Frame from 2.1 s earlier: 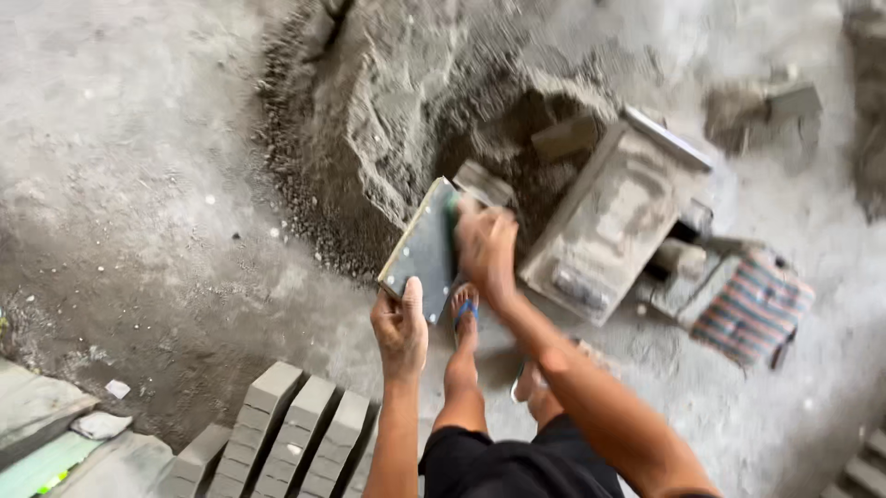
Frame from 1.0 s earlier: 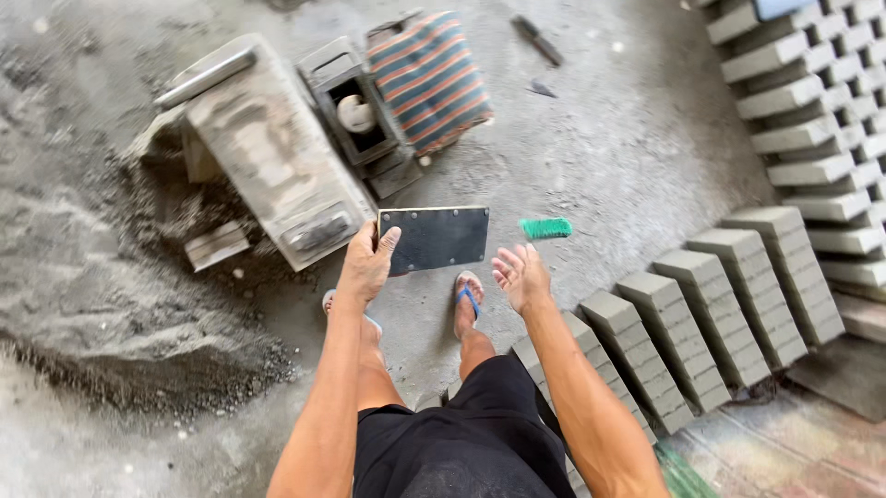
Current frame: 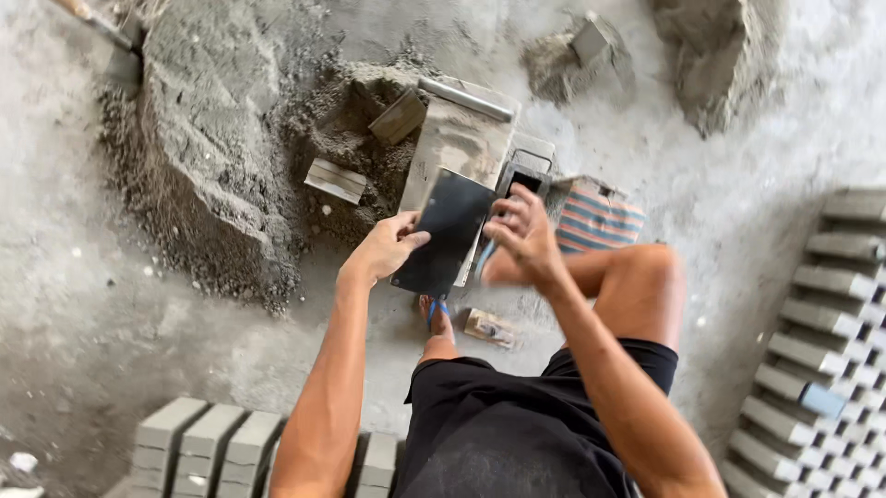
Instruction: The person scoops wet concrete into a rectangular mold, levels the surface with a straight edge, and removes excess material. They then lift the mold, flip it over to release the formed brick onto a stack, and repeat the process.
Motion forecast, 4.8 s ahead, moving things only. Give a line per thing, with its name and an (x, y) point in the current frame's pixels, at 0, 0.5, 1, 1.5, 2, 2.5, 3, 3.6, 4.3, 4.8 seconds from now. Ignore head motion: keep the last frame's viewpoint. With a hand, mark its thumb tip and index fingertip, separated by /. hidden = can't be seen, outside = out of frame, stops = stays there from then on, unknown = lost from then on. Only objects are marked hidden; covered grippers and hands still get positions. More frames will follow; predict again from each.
black riveted base plate: (446, 232) (482, 134) (460, 190) stops
rectangular metal brick mold with handles: (523, 183) (523, 183) (523, 183) (523, 183) (519, 222) (519, 217) (534, 223) (462, 190) (455, 183) (463, 186)
left hand: (437, 243)/(433, 224) (437, 190)/(438, 189) (497, 243)/(496, 242) (504, 256)/(512, 261) (506, 254)/(501, 252) (494, 255)/(493, 263) (509, 268)/(508, 272) (436, 252)/(447, 246) (426, 240)/(436, 239) (367, 213)/(365, 219)
right hand: (487, 238)/(513, 201) (505, 111)/(503, 98) (507, 158)/(504, 154) (533, 185)/(530, 187) (519, 197)/(531, 201) (535, 168)/(542, 170) (537, 170)/(540, 174) (472, 128)/(471, 137) (469, 124)/(467, 132) (417, 111)/(411, 110)

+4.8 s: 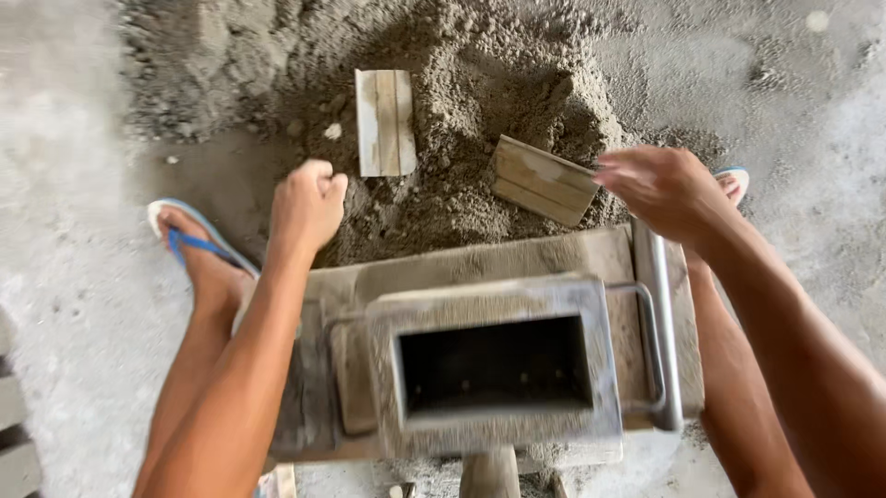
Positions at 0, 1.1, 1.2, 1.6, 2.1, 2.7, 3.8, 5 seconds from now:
pale hand scraper: (385, 123) (395, 29) (399, 33) (430, 122) (392, 197) (378, 155) (468, 260) (348, 181)
brownish hand scraper: (544, 181) (610, 23) (531, 9) (476, 115) (518, 163) (543, 127) (546, 355) (447, 267)
left hand: (336, 192)/(318, 197) (391, 32)/(384, 42) (400, 37)/(395, 48) (410, 138)/(410, 143) (396, 208)/(393, 216) (379, 183)/(374, 163) (424, 321)/(440, 298) (343, 220)/(331, 188)
right hand: (608, 193)/(599, 177) (618, 30)/(619, 32) (552, 38)/(550, 37) (494, 140)/(489, 126) (513, 161)/(515, 185) (541, 150)/(534, 170) (624, 418)/(570, 391) (492, 260)/(507, 277)

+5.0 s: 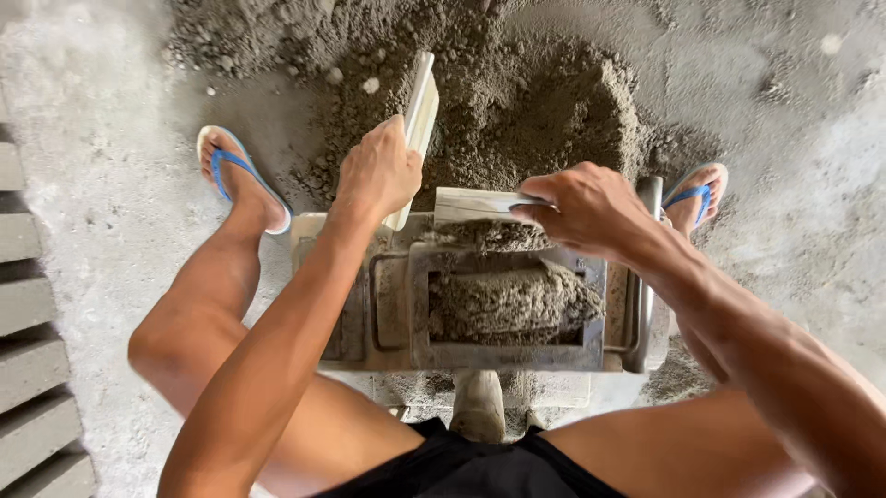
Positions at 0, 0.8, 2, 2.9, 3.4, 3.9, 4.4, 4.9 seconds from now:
pale hand scraper: (414, 136) (443, 288) (431, 120) (479, 298) (538, 304) (362, 324) (476, 114) (468, 153)
brownish hand scraper: (491, 214) (578, 240) (497, 208) (553, 262) (509, 302) (644, 347) (545, 125) (542, 161)
left hand: (412, 167)/(400, 139) (456, 357)/(433, 302) (416, 155)/(413, 129) (478, 364)/(464, 309) (492, 327)/(526, 314) (359, 348)/(355, 334) (458, 149)/(457, 134) (429, 164)/(410, 167)
right hand: (528, 213)/(537, 228) (609, 337)/(587, 291) (524, 202)/(537, 212) (590, 349)/(583, 323) (578, 349)/(556, 338) (660, 373)/(660, 398) (568, 144)/(575, 138) (572, 154)/(577, 166)

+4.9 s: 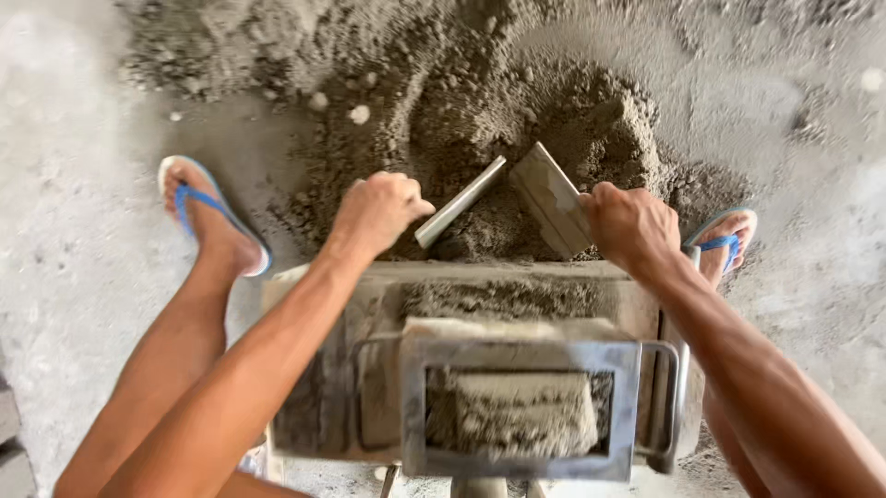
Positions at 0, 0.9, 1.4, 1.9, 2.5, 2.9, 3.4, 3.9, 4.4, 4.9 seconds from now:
brownish hand scraper: (554, 202) (566, 194) (574, 189) stops
wooden press block with handle: hidden (219, 475) outside outside outside outside outside outside outside outside
steel pipe: (678, 362) (678, 362) (678, 362) (676, 333) (779, 408) outside outside outside outside outside
left hand: (427, 213)/(405, 214) (285, 436)/(258, 429) outside outside/(605, 432) (600, 460)/(593, 430) outside/(516, 396) (461, 444)/(468, 358) (464, 446)/(465, 357) (479, 477)/(465, 370) (476, 464)/(470, 370)
right hand: (595, 208)/(599, 221) (212, 474)/(222, 472) outside (666, 327)/(691, 327) (765, 393)/(755, 400) outside outside (565, 496)/(540, 497) outside outside

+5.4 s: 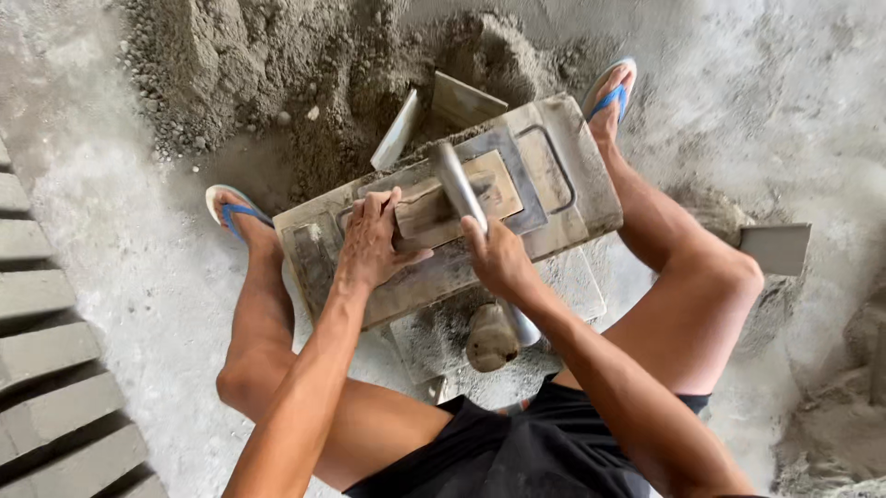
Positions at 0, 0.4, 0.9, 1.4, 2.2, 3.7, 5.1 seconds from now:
wooden press block with handle: (446, 205) (445, 204) (457, 205) (453, 202) (186, 381) (335, 377) (335, 377)
steel pipe: (483, 243) (477, 247) (553, 169) (536, 160) (547, 164) stops
wide gray metal scraper plate: (775, 249) (775, 249) (775, 249) (775, 249) (775, 249) (775, 249) (761, 290)
left hand: (433, 261)/(398, 197) (432, 262)/(396, 200) (488, 225)/(459, 188) (482, 226)/(454, 187) (213, 401)/(161, 384) (596, 176)/(554, 138) (795, 230)/(766, 219)
right hand: (470, 222)/(475, 242) (464, 223)/(468, 253) (560, 179)/(568, 178) (555, 157)/(552, 140) (214, 395)/(175, 380) (707, 156)/(694, 122) (730, 297)/(735, 306)

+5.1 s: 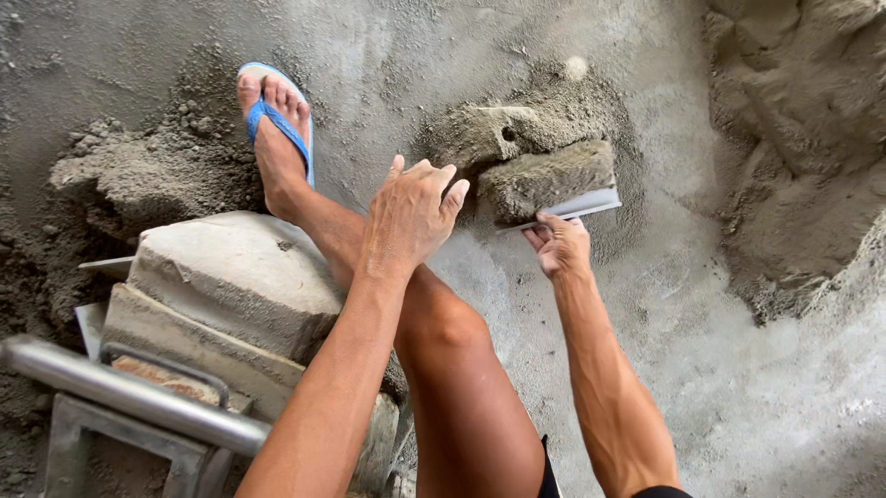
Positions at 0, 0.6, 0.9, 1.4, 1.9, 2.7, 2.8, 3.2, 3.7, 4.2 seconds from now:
wide gray metal scraper plate: (556, 194) outside outside outside outside outside outside outside outside outside
left hand: (468, 190)/(452, 177) outside outside outside outside outside outside outside outside outside
right hand: (538, 221)/(556, 218) (252, 386)/(267, 355) outside outside outside/(64, 471) (121, 451)/(120, 406) (127, 495)/(126, 456) outside (83, 450)/(117, 395) (107, 450)/(94, 405)

